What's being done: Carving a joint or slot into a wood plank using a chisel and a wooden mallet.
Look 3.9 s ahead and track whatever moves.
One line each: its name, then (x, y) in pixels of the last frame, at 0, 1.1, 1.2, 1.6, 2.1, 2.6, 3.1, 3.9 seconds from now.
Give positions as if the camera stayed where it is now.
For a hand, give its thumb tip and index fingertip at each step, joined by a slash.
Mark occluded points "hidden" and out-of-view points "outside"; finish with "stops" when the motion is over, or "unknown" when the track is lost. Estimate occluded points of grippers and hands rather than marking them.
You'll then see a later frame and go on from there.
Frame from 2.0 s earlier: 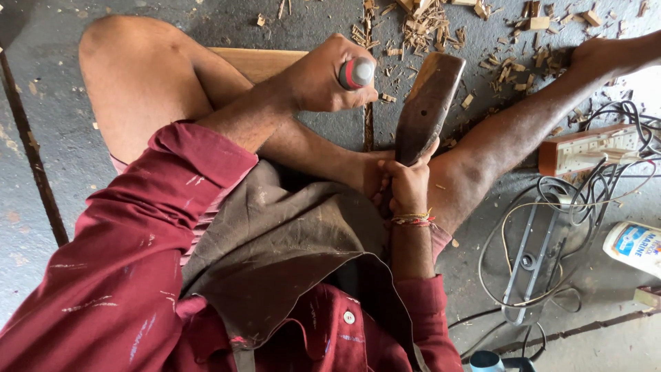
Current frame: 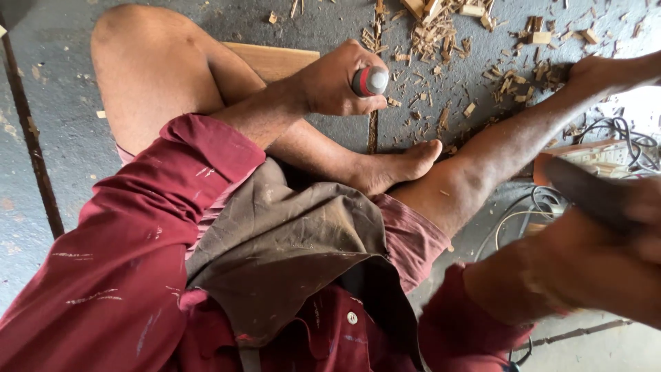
chisel with red and black handle: (370, 82) (369, 81) (370, 84) (366, 84) (384, 35) (423, 72) (409, 70) (415, 73)
dark wooden mallet: hidden (488, 89) (624, 167) (454, 98) (462, 136) (547, 165) (442, 119) (512, 134)
left hand: (381, 108)/(367, 98) (377, 107)/(365, 97) (376, 112)/(364, 99) (371, 116)/(358, 105) (400, 63)/(389, 57) (407, 93)/(406, 82) (401, 88)/(403, 78) (402, 89)/(403, 81)

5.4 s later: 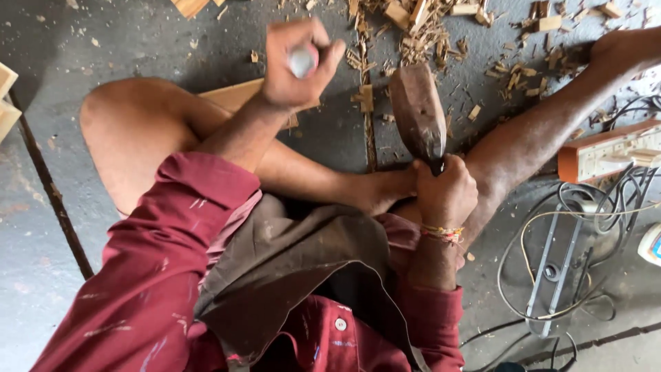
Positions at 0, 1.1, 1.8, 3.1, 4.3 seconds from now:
chisel with red and black handle: (302, 62) (474, 96) (451, 106) (288, 80) (306, 69)
dark wooden mallet: (419, 116) (418, 94) (415, 89) (420, 100) (581, 139)
wood plank with tenon ends: (243, 99) (270, 62) (333, 116) stops
left hand: (342, 50)/(319, 66) (290, 78)/(280, 35) (345, 94)/(342, 46) (334, 88)/(314, 85) (347, 79)/(324, 92)
right hand: (414, 160)/(441, 156) (415, 125)/(415, 119) (403, 123)/(405, 115) (403, 137)/(402, 141) (532, 122)/(556, 104)

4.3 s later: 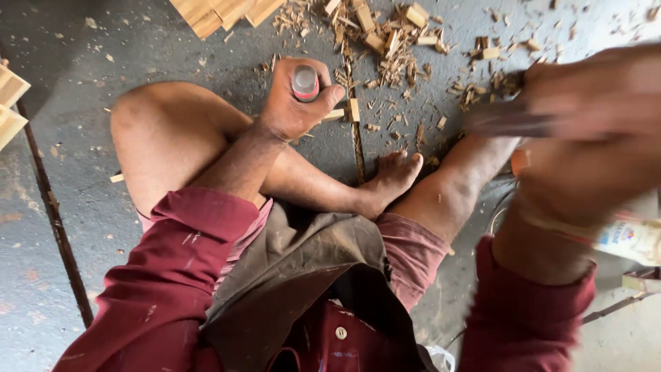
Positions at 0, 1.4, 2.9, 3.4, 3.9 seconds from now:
chisel with red and black handle: (305, 84) (292, 91) (300, 102) (302, 98) (281, 102)
dark wooden mallet: (537, 122) outside (552, 82) (543, 90) (376, 67)
left hand: (340, 91)/(320, 103) (337, 101)/(319, 107) (331, 104)/(325, 107) (333, 105)/(323, 114) (316, 108)/(310, 106)
right hand: (499, 113)/(515, 97) (560, 142)/(560, 124) (446, 111)/(459, 100) (466, 105)/(468, 106) (447, 119)/(472, 76)

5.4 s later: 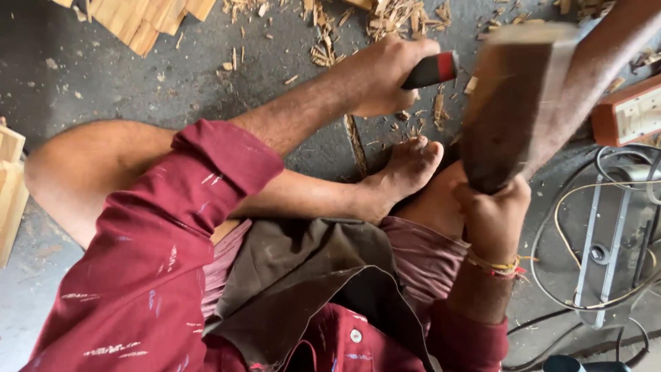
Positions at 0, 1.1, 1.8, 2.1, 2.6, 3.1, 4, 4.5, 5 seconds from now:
chisel with red and black handle: (426, 71) (405, 46) (414, 69) (398, 79) (428, 123) (480, 127) (475, 133) (478, 123) (474, 116)
dark wooden mallet: (513, 109) (511, 101) (467, 104) (452, 89) (441, 113) (402, 103) (400, 98) (403, 84) (399, 83)
wood plank with tenon ends: (299, 138) (299, 138) (299, 138) (299, 138) (299, 138) (291, 96) (235, 111) (244, 106) (234, 102)
left hand: (409, 91)/(437, 64) (405, 73)/(416, 44) (399, 90)/(418, 63) (397, 102)/(407, 77) (438, 176)/(450, 114) (274, 119)/(274, 101) (292, 137)/(284, 78) (285, 136)/(275, 69) (274, 117)/(267, 66)
right hand: (459, 184)/(468, 173) (441, 148)/(448, 155) (422, 163)/(435, 149) (427, 142)/(446, 144) (334, 175)/(353, 142) (434, 135)/(431, 123) (447, 133)/(446, 123) (444, 126)/(443, 115) (436, 121)/(435, 111)

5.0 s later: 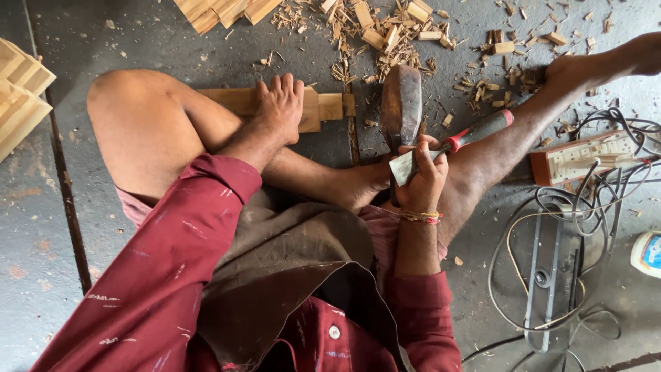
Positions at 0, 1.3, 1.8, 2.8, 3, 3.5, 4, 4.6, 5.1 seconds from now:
chisel with red and black handle: (453, 144) (457, 150) (468, 148) (458, 142) (458, 139) (462, 146) (413, 92) (351, 79) (357, 93)
dark wooden mallet: (401, 112) (407, 118) (415, 127) (410, 111) (409, 111) (412, 116) (407, 130) (404, 125) (420, 124)
wood plank with tenon ends: (258, 105) (271, 54) (306, 67) (265, 107) (265, 96) (300, 113) hidden hidden hidden
left hand: (287, 127)/(293, 85) (304, 73)/(335, 16) (383, 73)/outside (287, 126)/(303, 88) (288, 117)/(297, 101) (295, 116)/(297, 99) (365, 134)/(382, 42) (357, 106)/(366, 91) (355, 107)/(365, 98)
right hand: (425, 144)/(424, 137) (427, 148)/(427, 142) (433, 149)/(433, 142) (426, 142)/(424, 137) (425, 142)/(425, 136) (424, 146)/(425, 140) (357, 128)/(361, 121) (385, 162)/(422, 139) (396, 157)/(405, 157)

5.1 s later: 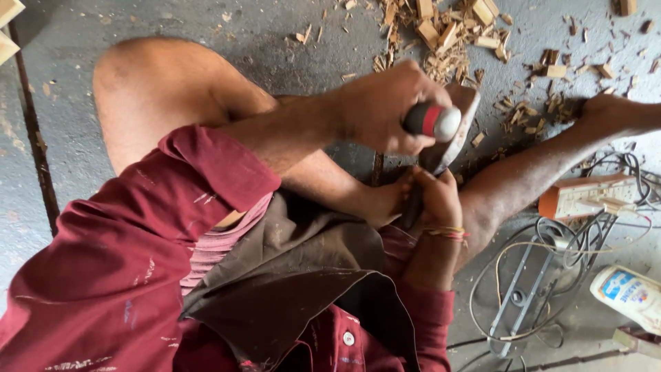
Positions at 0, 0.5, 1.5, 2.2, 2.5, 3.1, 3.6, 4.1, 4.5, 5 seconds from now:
chisel with red and black handle: (430, 121) (429, 103) (421, 105) (403, 116) (406, 105) (386, 119) (383, 124) (379, 129) (416, 113) (464, 138)
dark wooden mallet: (452, 136) (456, 142) (593, 156) (475, 142) (614, 285) (494, 157) (435, 140) (596, 213) (493, 208) (497, 184)
left hand: (424, 136)/(436, 129) (420, 130)/(434, 122) (411, 134)/(419, 124) (409, 147)/(408, 139) (413, 145)/(396, 134) (401, 152)/(392, 144) (402, 160)/(412, 145) (394, 159)/(388, 148) (422, 146)/(412, 137) (442, 154)/(447, 147)
right hand: (420, 165)/(426, 165) (434, 159)/(413, 163) (517, 198)/(534, 199) (484, 201)/(509, 184) (514, 237)/(565, 231) (458, 211)/(478, 200) (474, 188)/(494, 183) (466, 208)/(488, 211) (424, 230)/(447, 221) (453, 230)/(460, 228)

